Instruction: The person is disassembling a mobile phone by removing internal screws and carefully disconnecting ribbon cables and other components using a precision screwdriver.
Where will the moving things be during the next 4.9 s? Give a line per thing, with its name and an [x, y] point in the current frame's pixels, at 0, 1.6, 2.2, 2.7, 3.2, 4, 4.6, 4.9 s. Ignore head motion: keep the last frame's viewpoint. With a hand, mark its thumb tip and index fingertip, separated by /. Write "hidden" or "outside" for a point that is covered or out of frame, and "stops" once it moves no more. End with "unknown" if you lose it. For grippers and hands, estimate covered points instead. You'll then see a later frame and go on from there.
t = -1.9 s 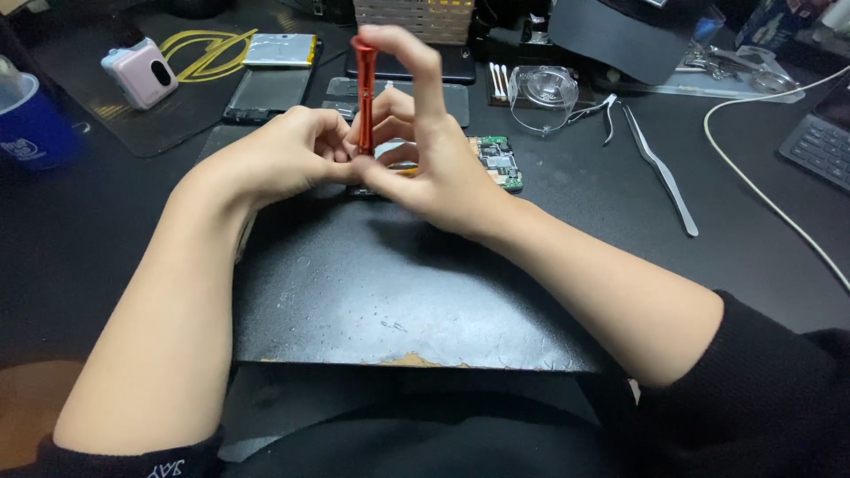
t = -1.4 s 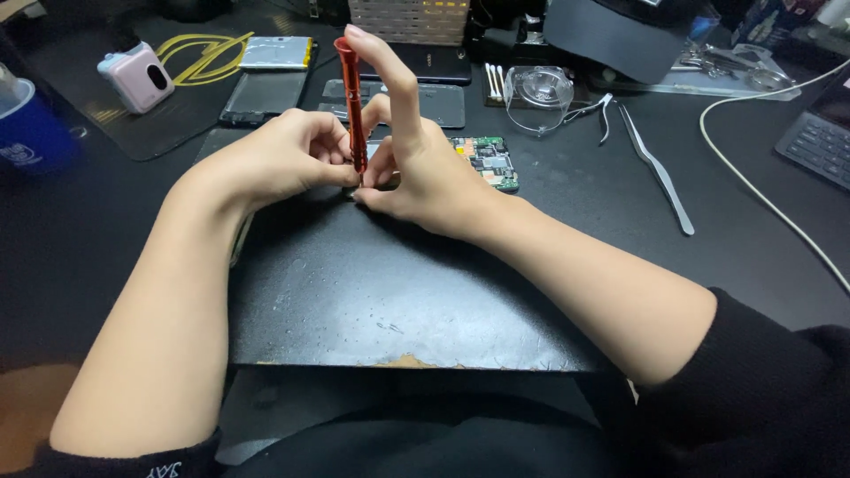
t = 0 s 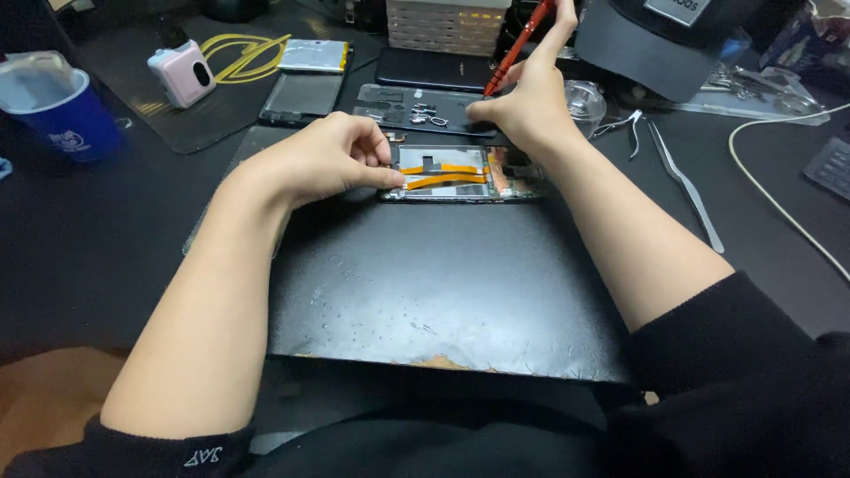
red precision screwdriver: [513, 53] [485, 36] [493, 52] [496, 44] [501, 50] [433, 80] [430, 80] [398, 76]
small pink boxy device: [182, 74] [182, 74] [200, 84] hidden hidden hidden hidden hidden
left hand: [404, 186]/[386, 170] [403, 181]/[388, 172] [194, 88]/[193, 52] unknown
right hand: [468, 109]/outside [466, 34]/outside [452, 62]/[529, 6] [458, 52]/outside [467, 55]/[537, 9] [415, 85]/[455, 39] [412, 88]/[452, 38] [383, 99]/[406, 26]

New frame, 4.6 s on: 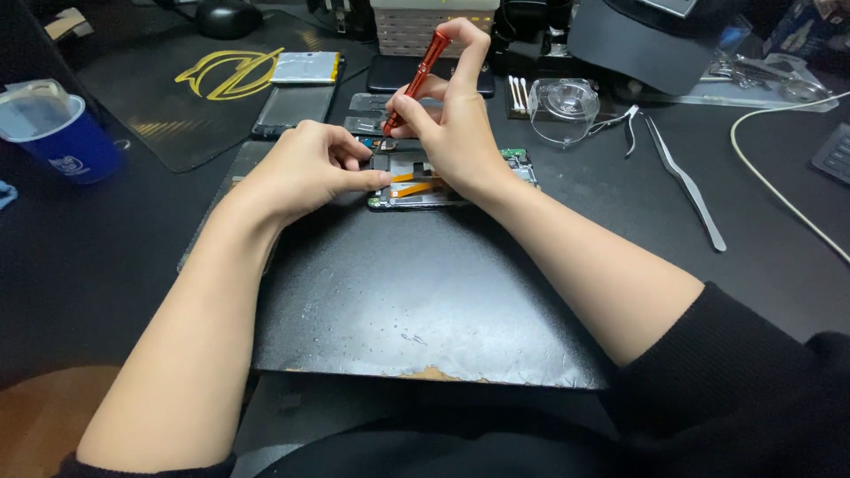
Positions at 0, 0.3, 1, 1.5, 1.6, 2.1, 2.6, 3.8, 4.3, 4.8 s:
red precision screwdriver: [413, 88] [379, 86] stops
left hand: [392, 183]/[368, 166] [391, 184]/[361, 177] [390, 183]/[349, 184] [389, 187]/[363, 178] [389, 188]/[362, 174] [388, 189]/[365, 174] [386, 188]/[363, 179] [386, 187]/[364, 176] stops
right hand: [395, 97]/[431, 45] [366, 110]/[382, 36] [359, 103]/[366, 26] [373, 106]/[373, 25] [359, 105]/[378, 24] [366, 102]/[375, 26] [358, 107]/[371, 29] [361, 102]/[378, 26] [380, 105]/[370, 26] [366, 96]/[375, 27]

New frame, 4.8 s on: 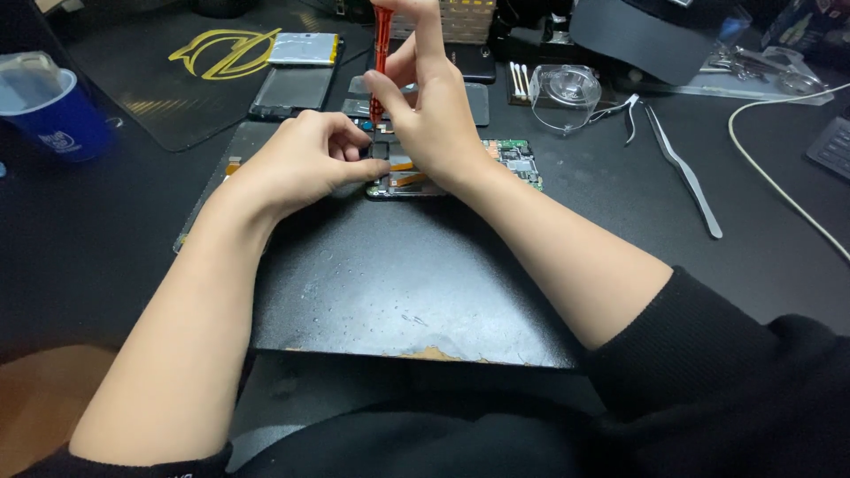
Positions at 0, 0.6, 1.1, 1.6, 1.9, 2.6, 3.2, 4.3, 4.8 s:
right hand: [370, 76]/[381, 3] [384, 79]/outside [360, 82]/outside [373, 85]/outside [360, 85]/outside [357, 91]/outside [374, 85]/outside [381, 84]/outside [368, 82]/[373, 1]

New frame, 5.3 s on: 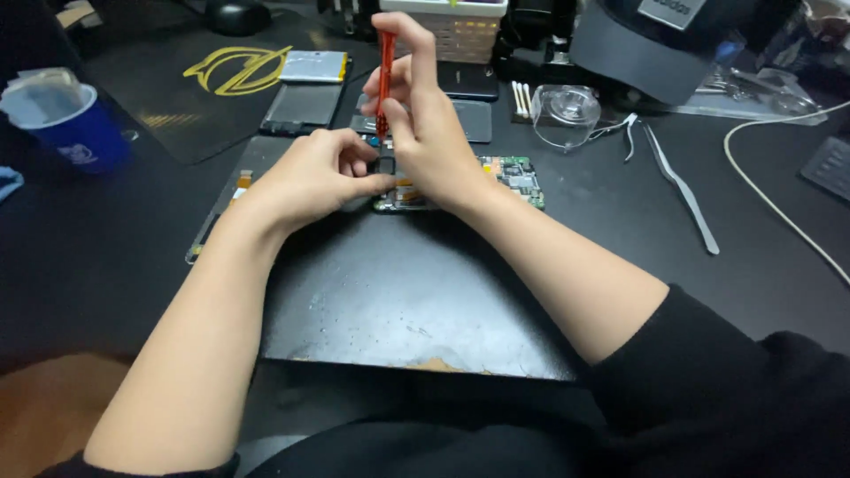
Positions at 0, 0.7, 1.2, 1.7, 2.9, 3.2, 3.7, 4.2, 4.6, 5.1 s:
right hand: [394, 103]/[382, 26] [385, 108]/[382, 22] [373, 108]/[374, 30] [372, 110]/[385, 27] [387, 106]/[392, 18] [371, 109]/[382, 27] [387, 104]/[386, 24] [372, 107]/[385, 26] [389, 107]/[389, 22] [377, 108]/[383, 22]

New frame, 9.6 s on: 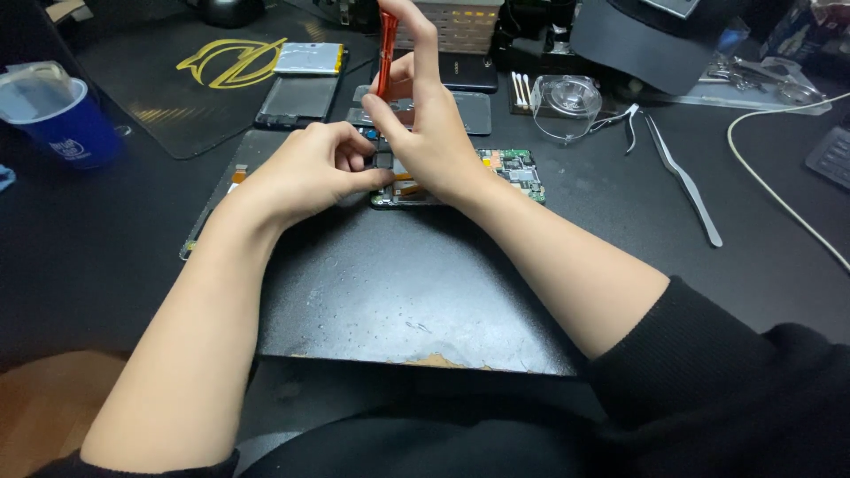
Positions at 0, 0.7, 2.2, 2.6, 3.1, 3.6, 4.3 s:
right hand: [371, 99]/[387, 7] [381, 99]/[388, 5] [384, 98]/[387, 5] [369, 99]/[383, 11] [390, 94]/[393, 10] [370, 99]/[386, 12] [371, 99]/[385, 8]

